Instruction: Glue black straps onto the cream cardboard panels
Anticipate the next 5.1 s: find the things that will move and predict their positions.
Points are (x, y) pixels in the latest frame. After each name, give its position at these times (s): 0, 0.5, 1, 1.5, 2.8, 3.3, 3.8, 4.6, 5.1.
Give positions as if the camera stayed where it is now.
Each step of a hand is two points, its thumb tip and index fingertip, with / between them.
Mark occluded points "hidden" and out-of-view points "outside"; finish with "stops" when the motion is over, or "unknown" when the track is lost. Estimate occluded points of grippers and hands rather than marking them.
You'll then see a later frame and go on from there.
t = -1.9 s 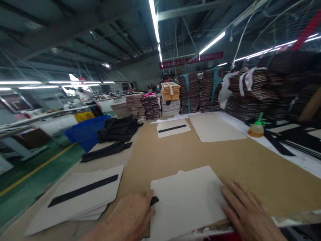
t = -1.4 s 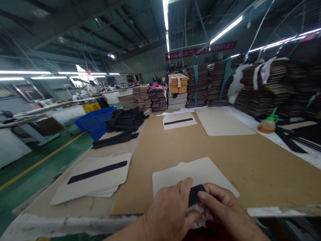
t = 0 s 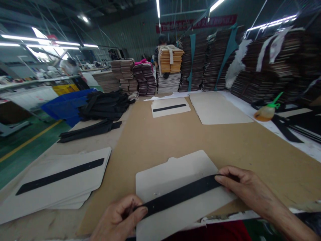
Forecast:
cream cardboard panel: (181, 191) (181, 191) (181, 191) (181, 191) (181, 191) (181, 191) (181, 191) (178, 189) (174, 152)
black strap: (181, 195) (176, 186) (176, 185) (177, 185) (178, 186) (180, 185) (181, 185) (182, 184) (177, 150)
left hand: (148, 206)/(140, 221) (148, 200)/(144, 213) (148, 197)/(145, 208) (150, 196)/(146, 208) (148, 199)/(147, 206) (148, 199)/(146, 205) (146, 198)/(149, 187) (163, 230)/(162, 194) unknown
right hand: (216, 177)/(221, 185) (209, 168)/(211, 167) stops

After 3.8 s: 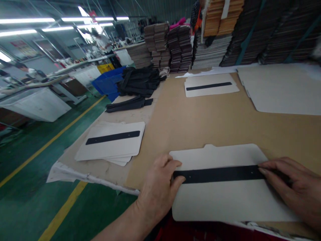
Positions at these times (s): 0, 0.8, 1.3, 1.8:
cream cardboard panel: (222, 180) (218, 178) (224, 138) (231, 87)
black strap: (220, 174) (220, 173) (223, 135) (226, 92)
left hand: (180, 175)/(182, 166) (195, 208)/(195, 176) unknown
right hand: (262, 170)/(259, 168) (282, 195)/(246, 169) unknown

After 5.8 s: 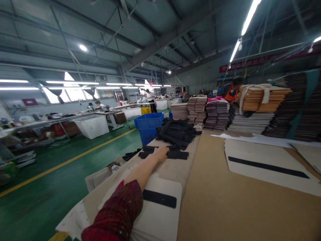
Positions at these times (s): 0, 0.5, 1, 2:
bunch of black straps: (168, 152) (168, 126) hidden hidden
left hand: (169, 157)/(168, 152) (170, 126)/(169, 124) unknown

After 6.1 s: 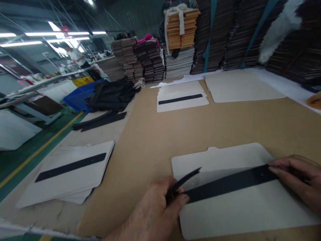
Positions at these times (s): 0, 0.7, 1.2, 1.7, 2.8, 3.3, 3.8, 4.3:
cream cardboard panel: (233, 187) (233, 187) (233, 187) (233, 187) (232, 197) (234, 194) (186, 86) (177, 99)
black strap: (228, 183) (227, 179) (228, 180) (238, 192) (243, 209) (231, 227) (186, 67) (174, 95)
bunch of black straps: (180, 183) (178, 171) (180, 171) (188, 172) (202, 202) (184, 142) (169, 93) (153, 113)
left hand: (185, 197)/(183, 199) (183, 182)/(180, 189) (184, 182)/(181, 189) (178, 186)/(180, 182) (195, 226)/(198, 190) (183, 197)/(182, 193) (147, 97)/(156, 98) (161, 109)/(164, 109)

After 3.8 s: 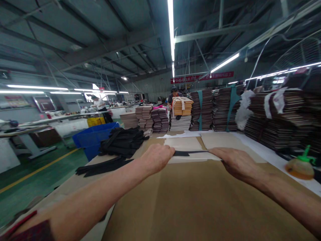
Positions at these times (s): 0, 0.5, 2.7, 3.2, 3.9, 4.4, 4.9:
cream cardboard panel: (193, 155) (183, 154) (186, 161) stops
cream cardboard panel: (230, 143) (230, 143) outside outside stops
black strap: (195, 152) (181, 153) (185, 161) stops
bunch of black straps: (180, 154) (160, 164) outside outside outside outside outside
left hand: (164, 155)/(170, 156) (168, 161)/(170, 160) outside outside unknown
right hand: (224, 158)/(208, 154) (201, 159)/(193, 157) outside outside outside outside outside

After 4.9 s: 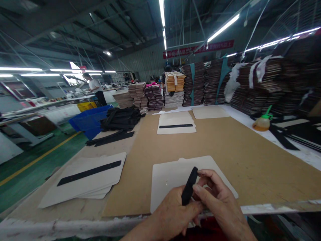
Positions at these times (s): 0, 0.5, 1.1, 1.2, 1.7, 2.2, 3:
bunch of black straps: (189, 187) (189, 188) (181, 181) (185, 181) (186, 182) (158, 200) (154, 178)
black strap: hidden hidden (194, 186) (194, 184) (194, 182) (192, 200) (184, 178)
left hand: (206, 201)/(205, 203) (206, 201)/(208, 213) (192, 187)/(194, 202) (190, 183)/(196, 202) (191, 188)/(196, 201) (163, 225)/(164, 207) (161, 180)/(159, 180)
right hand: (196, 184)/(197, 173) (194, 182)/(199, 174) (196, 188)/(191, 172) (195, 183)/(192, 177) (194, 182)/(193, 177) (219, 184)/(219, 182) (211, 170)/(213, 170)

